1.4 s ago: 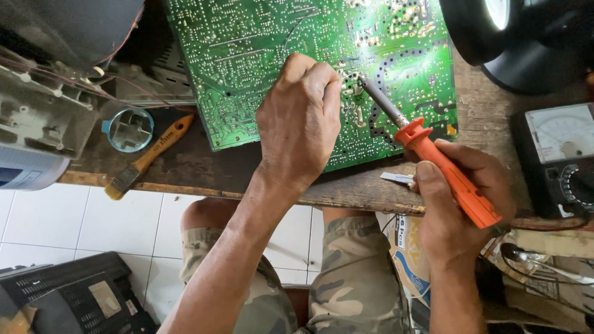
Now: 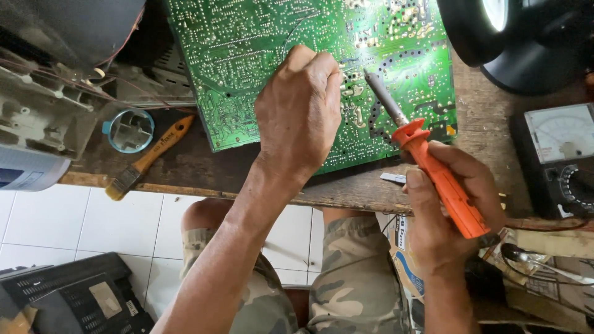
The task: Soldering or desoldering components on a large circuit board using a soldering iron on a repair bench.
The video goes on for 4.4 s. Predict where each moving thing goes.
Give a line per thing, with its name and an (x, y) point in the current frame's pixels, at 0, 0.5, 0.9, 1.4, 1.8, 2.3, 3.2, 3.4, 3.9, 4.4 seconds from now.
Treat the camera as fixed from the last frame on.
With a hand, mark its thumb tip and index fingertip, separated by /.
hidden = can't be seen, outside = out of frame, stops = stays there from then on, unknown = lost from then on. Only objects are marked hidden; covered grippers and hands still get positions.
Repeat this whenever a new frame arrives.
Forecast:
orange-handled soldering iron: (425, 156) (415, 157) (409, 152) (408, 151) (408, 150) (423, 148) (416, 143) (417, 142) (442, 138) (438, 133)
right hand: (415, 174)/(440, 149) (408, 170)/(428, 148) (401, 164)/(420, 143) (400, 164)/(416, 142) (401, 163)/(417, 140) (420, 165)/(440, 142) (411, 155)/(430, 135) (411, 154)/(431, 133) (435, 151)/(459, 130) (435, 147)/(453, 126)

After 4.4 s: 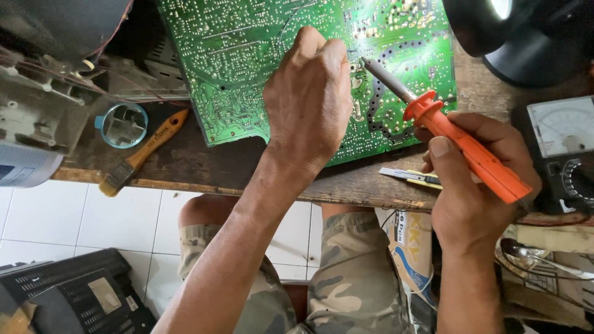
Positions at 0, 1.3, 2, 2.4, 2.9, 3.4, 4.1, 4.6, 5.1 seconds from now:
orange-handled soldering iron: (442, 127) (433, 130) (449, 128) (436, 126) (438, 128) (436, 126) (455, 131) (459, 133) (462, 133)
right hand: (439, 142)/(457, 120) (429, 144)/(449, 124) (448, 144)/(463, 121) (436, 141)/(453, 119) (436, 142)/(454, 120) (437, 141)/(451, 120) (456, 148)/(468, 126) (461, 150)/(476, 127) (462, 150)/(477, 126)

